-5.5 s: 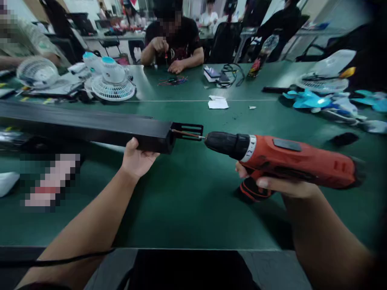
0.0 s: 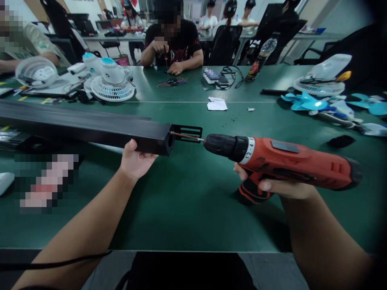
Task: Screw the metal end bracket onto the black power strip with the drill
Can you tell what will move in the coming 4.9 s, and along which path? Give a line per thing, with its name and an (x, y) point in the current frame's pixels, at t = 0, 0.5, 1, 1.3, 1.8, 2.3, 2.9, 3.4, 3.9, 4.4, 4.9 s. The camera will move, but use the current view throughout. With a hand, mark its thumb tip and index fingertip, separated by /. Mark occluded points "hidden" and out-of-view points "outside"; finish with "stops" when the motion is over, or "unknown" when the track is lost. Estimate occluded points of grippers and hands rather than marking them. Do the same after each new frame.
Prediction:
long black power strip: hidden (86, 127) (87, 127) (87, 127) (88, 127) (89, 127) (86, 126) (84, 127) (82, 127) (81, 127) (76, 128)
orange and black cordless drill: (280, 163) (280, 163) (279, 161) (281, 164) (280, 163) (281, 164) (268, 147) (240, 156) (237, 159) (237, 162) (239, 166)
right hand: (259, 188)/(241, 171) (259, 187)/(241, 171) (258, 188)/(242, 172) (260, 192)/(240, 172) (258, 188)/(241, 168) (262, 187)/(242, 171) (251, 152)/(242, 146) (244, 161)/(236, 138) (244, 160)/(231, 142) (243, 168)/(227, 142) (193, 145)/(189, 138)

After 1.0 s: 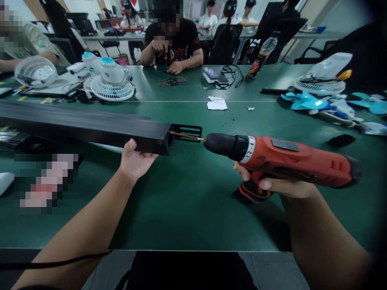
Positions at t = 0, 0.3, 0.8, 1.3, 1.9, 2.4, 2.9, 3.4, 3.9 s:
long black power strip: (86, 126) (86, 127) (87, 127) (88, 127) (85, 126) (83, 127) (81, 127) (80, 127) (75, 128)
orange and black cordless drill: (280, 161) (281, 164) (280, 163) (282, 164) (268, 147) (240, 156) (237, 159) (237, 161) (239, 166)
right hand: (258, 188)/(243, 172) (260, 192)/(240, 172) (258, 188)/(241, 168) (262, 187)/(242, 171) (251, 152)/(242, 146) (244, 161)/(236, 138) (244, 160)/(231, 141) (243, 168)/(227, 142) (193, 145)/(189, 138)

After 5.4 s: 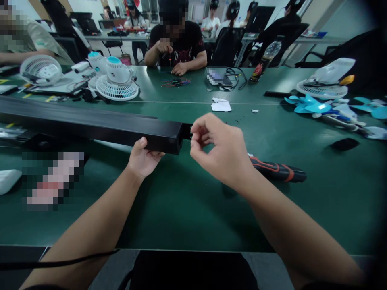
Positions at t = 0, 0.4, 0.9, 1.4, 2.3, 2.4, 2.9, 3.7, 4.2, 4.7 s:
black slotted metal end bracket: (186, 132) (195, 133) (195, 133) (195, 133) (194, 132) (194, 132) (193, 133) (193, 132) (191, 136) (188, 147)
right hand: (196, 144)/(188, 137) (195, 177)/(188, 180) (190, 179)/(184, 183) (201, 147)/(207, 131) (201, 130)/(201, 138) (201, 129)/(201, 138) (200, 129)/(199, 137) (201, 130)/(200, 138) (201, 139)/(196, 140) (194, 155)/(191, 151)

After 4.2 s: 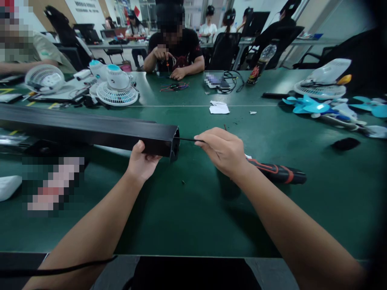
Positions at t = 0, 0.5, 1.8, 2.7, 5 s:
black slotted metal end bracket: (187, 140) (185, 151) (187, 164) stops
right hand: (196, 142)/(192, 144) (191, 158)/(188, 154) (189, 168)/(196, 170) (187, 186)/(189, 185) unknown

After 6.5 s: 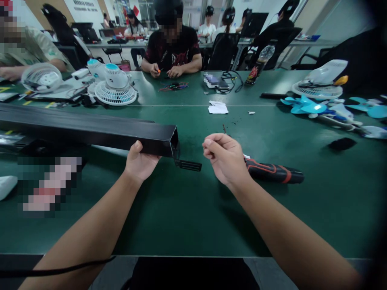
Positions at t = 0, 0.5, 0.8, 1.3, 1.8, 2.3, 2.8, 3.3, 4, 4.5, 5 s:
long black power strip: (88, 130) (85, 128) (83, 126) (83, 125) (83, 125) (85, 125) (86, 126) (87, 126) (85, 126) (80, 129) (80, 130)
right hand: (202, 141)/(206, 143) (180, 159)/(186, 159) (178, 161)/(182, 160) (179, 158)/(182, 160) (178, 158)/(182, 159) (179, 157)/(182, 160) (179, 157)/(184, 159) (178, 156)/(183, 159) (178, 161)/(181, 160) unknown

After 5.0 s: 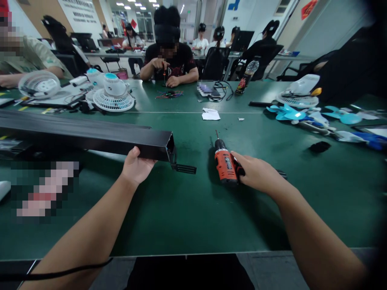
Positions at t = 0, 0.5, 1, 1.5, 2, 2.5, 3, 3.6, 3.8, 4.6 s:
orange and black cordless drill: (233, 168) (257, 143) (269, 141) (265, 161) (264, 162) (264, 161) (271, 156) (271, 155) (270, 154) (265, 154)
black slotted metal end bracket: (183, 168) (183, 168) (184, 168) (183, 168) (184, 167) (184, 167) (184, 165) (185, 158) (185, 156) (174, 139)
left hand: (136, 143)/(146, 135) (139, 144)/(147, 136) (140, 144)/(145, 136) (138, 144)/(144, 138) (139, 143)/(145, 134) (138, 141)/(145, 133) (139, 135)/(145, 136) (140, 130)/(139, 130) (141, 131)/(140, 131) (133, 134)/(134, 130)
right hand: (240, 173)/(230, 154) (239, 154)/(241, 139) (249, 154)/(247, 141) (250, 178)/(244, 147) (251, 180)/(244, 146) (255, 177)/(245, 149) (256, 167)/(248, 156) (253, 167)/(243, 160) (252, 167)/(240, 163) (248, 165)/(237, 158)

